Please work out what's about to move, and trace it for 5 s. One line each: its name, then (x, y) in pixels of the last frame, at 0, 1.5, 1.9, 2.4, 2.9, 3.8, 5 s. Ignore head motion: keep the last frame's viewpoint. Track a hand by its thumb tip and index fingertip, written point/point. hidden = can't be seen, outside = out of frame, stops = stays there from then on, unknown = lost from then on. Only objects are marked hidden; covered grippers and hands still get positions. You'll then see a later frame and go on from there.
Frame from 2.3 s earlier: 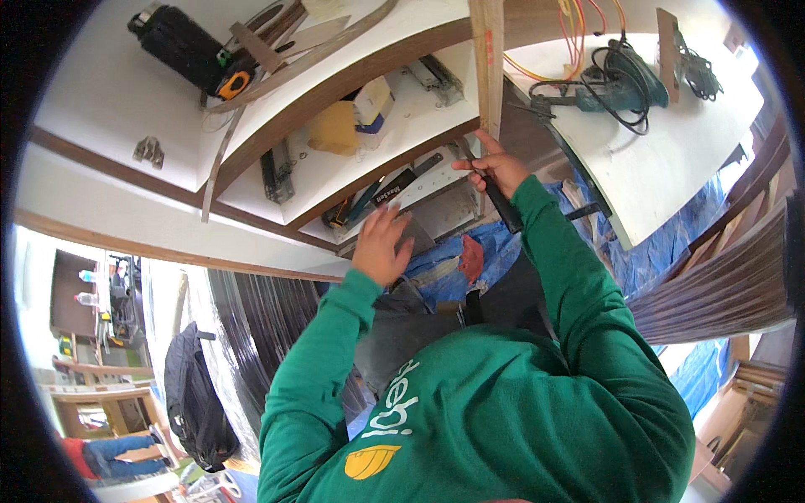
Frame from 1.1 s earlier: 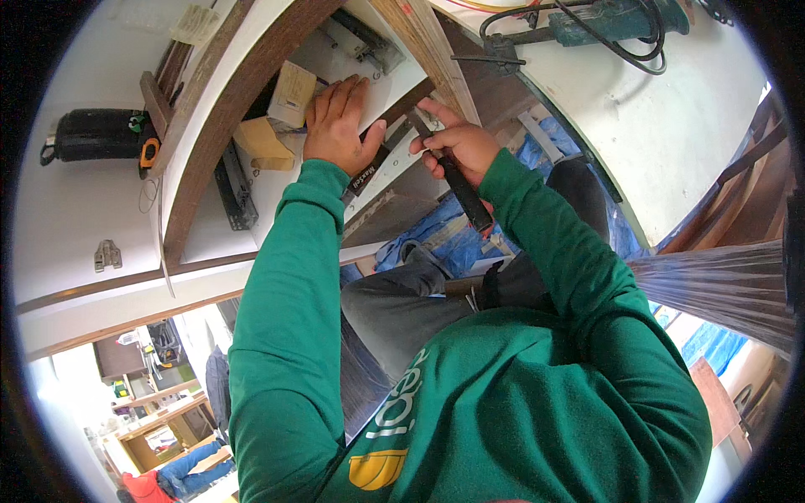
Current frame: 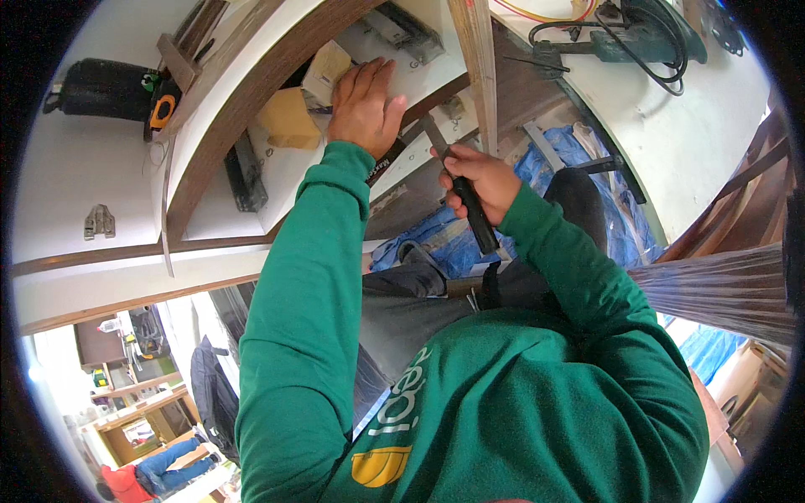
flat metal file with black handle: (458, 182) (461, 166) (461, 160) (464, 154) (471, 160) (499, 153) (512, 122)
right hand: (449, 159)/(435, 154) (442, 133)/(430, 133) (442, 128)/(430, 127) (447, 125)/(435, 123) (454, 128)/(442, 129) (481, 127)/(467, 126) (513, 137)/(510, 138)

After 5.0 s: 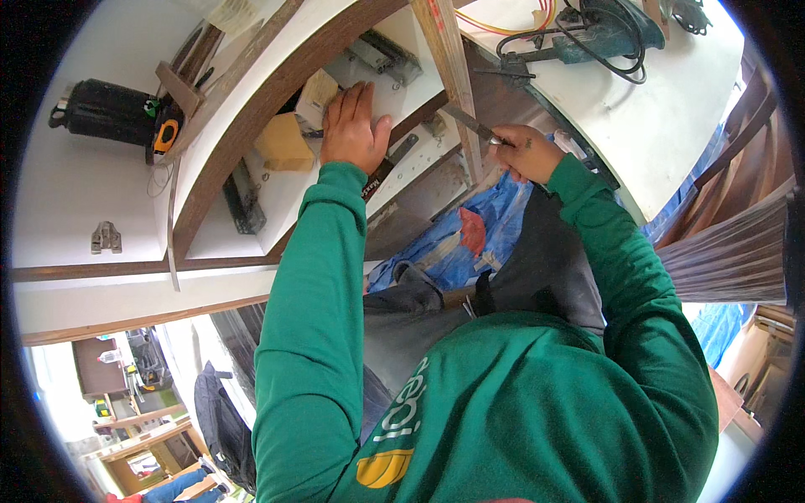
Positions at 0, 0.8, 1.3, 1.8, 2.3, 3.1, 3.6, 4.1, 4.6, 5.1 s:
flat metal file with black handle: (491, 136) (483, 133) (450, 149) (418, 162) (542, 211) (535, 199) stops
left hand: (385, 118)/(369, 85) (386, 117)/(371, 84) (383, 115)/(371, 83) (380, 114)/(370, 85) (433, 162)/(430, 164) (400, 146)/(397, 143) (425, 123)/(425, 118) (419, 133)/(424, 122) (416, 132)/(416, 125) (450, 107)/(452, 101)
right hand: (493, 150)/(490, 152) (473, 148)/(477, 142) (446, 156)/(453, 149) (419, 172)/(428, 167) (556, 240)/(562, 229) (557, 232)/(563, 222) stops

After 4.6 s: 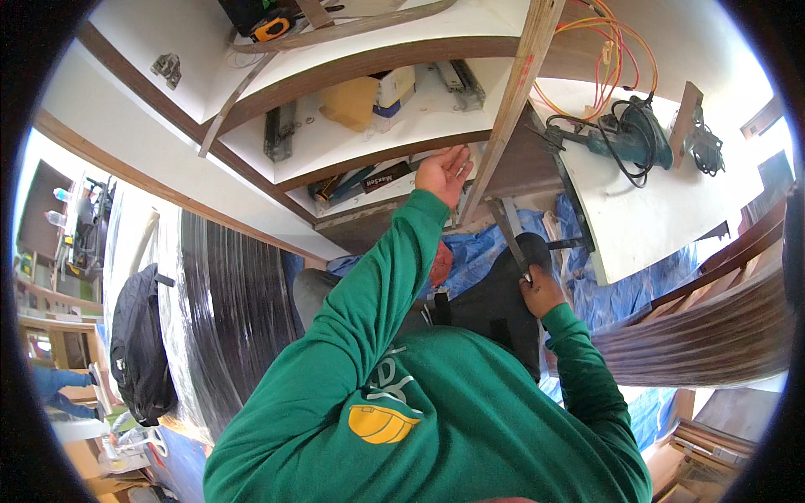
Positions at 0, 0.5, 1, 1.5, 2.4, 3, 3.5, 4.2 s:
left hand: (450, 151)/(452, 146) (484, 146)/(488, 142) (461, 147)/(465, 147) (448, 149)/(453, 147) (443, 144)/(446, 147) (447, 144)/(453, 145) (458, 147)/(463, 144) (453, 148)/(458, 147)

